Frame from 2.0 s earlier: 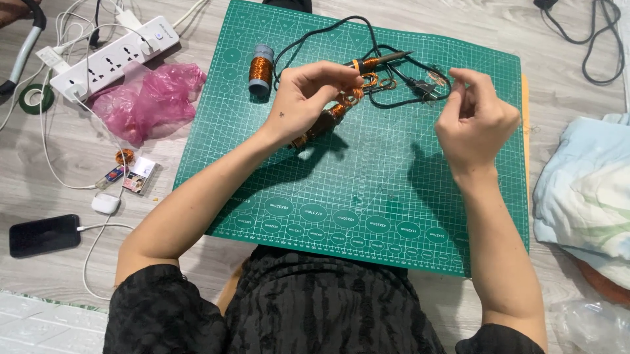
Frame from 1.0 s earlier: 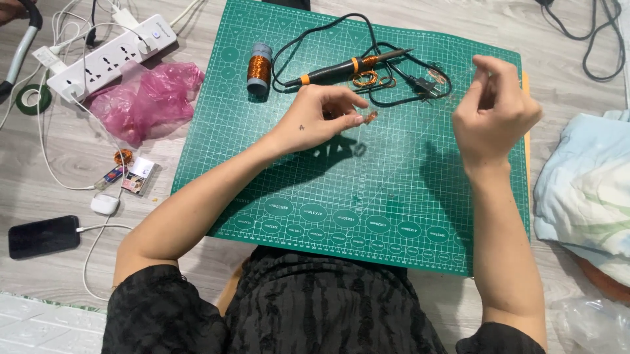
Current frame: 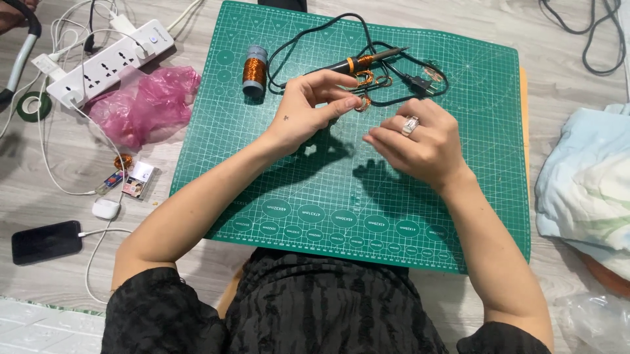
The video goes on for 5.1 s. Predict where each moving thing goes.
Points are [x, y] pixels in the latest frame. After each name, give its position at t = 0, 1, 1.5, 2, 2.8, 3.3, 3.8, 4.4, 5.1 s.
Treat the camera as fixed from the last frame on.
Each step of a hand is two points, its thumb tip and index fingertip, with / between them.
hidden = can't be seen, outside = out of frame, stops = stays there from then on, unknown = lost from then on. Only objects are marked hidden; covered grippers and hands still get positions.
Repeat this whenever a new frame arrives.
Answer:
small coil of copper wire: [362, 103] [377, 103] [385, 92] [377, 110] [375, 120] [379, 120] [372, 108] [379, 112] [384, 112]
left hand: [356, 99]/[357, 80] [359, 119]/[356, 116] [353, 112]/[353, 114] [357, 123]/[372, 102] [359, 116]/[369, 109] [362, 125]/[377, 106] [361, 115]/[367, 112] [358, 106]/[364, 104] [365, 122]/[363, 100]
right hand: [371, 128]/[377, 130] [427, 92]/[418, 89] [439, 84]/[427, 87] [411, 112]/[404, 110] [370, 132]/[379, 122] [381, 119]/[390, 113] [384, 115]/[394, 113] [381, 117]/[380, 118] [394, 114]/[385, 117]

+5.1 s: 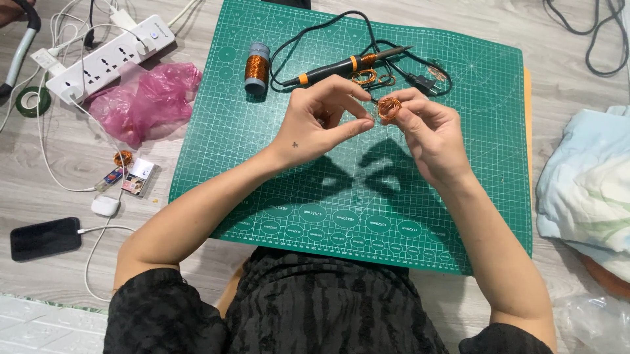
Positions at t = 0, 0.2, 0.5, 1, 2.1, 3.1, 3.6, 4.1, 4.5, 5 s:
small coil of copper wire: [388, 109] [390, 112] [390, 112] [385, 105] [390, 99] [356, 140] [357, 129] [361, 130] [360, 142] [358, 140]
left hand: [369, 119]/[368, 97] [366, 115]/[369, 96] [363, 112]/[366, 93] [365, 121]/[365, 114] [348, 108]/[362, 92] [346, 102]/[354, 97] [357, 112]/[364, 109] [359, 106]/[365, 100] [362, 113]/[367, 104] [365, 123]/[365, 113]
right hand: [398, 111]/[388, 115] [404, 110]/[393, 117] [404, 110]/[393, 116] [383, 116]/[388, 110] [389, 111]/[394, 108] [364, 142]/[360, 141] [366, 126]/[361, 132] [364, 131]/[362, 138] [359, 144]/[361, 150] [360, 143]/[361, 148]

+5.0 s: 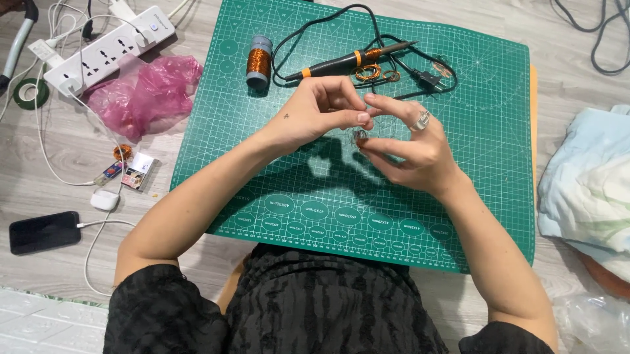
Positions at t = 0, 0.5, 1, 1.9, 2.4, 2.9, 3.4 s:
small coil of copper wire: [360, 138] [346, 129] [318, 127] [327, 130] [327, 143] [319, 149] [325, 160]
left hand: [367, 120]/[368, 110] [350, 95]/[337, 92] [347, 98]/[332, 97] [359, 107]/[348, 105] [361, 119]/[356, 116] [358, 133]/[347, 130] [358, 154]/[339, 148]
right hand: [361, 140]/[363, 146] [374, 129]/[384, 127] [394, 121]/[387, 124] [401, 124]/[390, 135] [385, 117]/[387, 115] [418, 101]/[419, 107] [392, 130]/[385, 74]

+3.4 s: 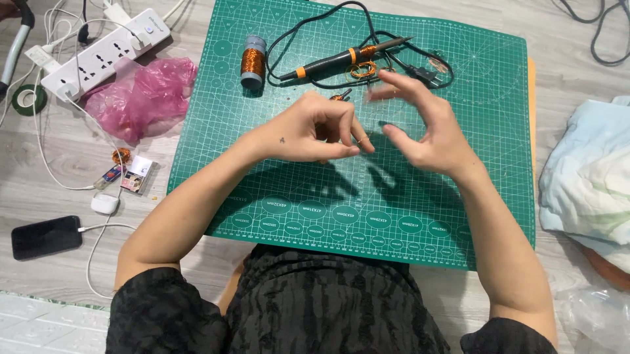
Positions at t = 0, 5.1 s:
small coil of copper wire: [323, 160] [388, 144]
left hand: [355, 154]/[336, 148] [413, 303]/[428, 330]
right hand: [390, 129]/[381, 74] [447, 76]/[460, 44]

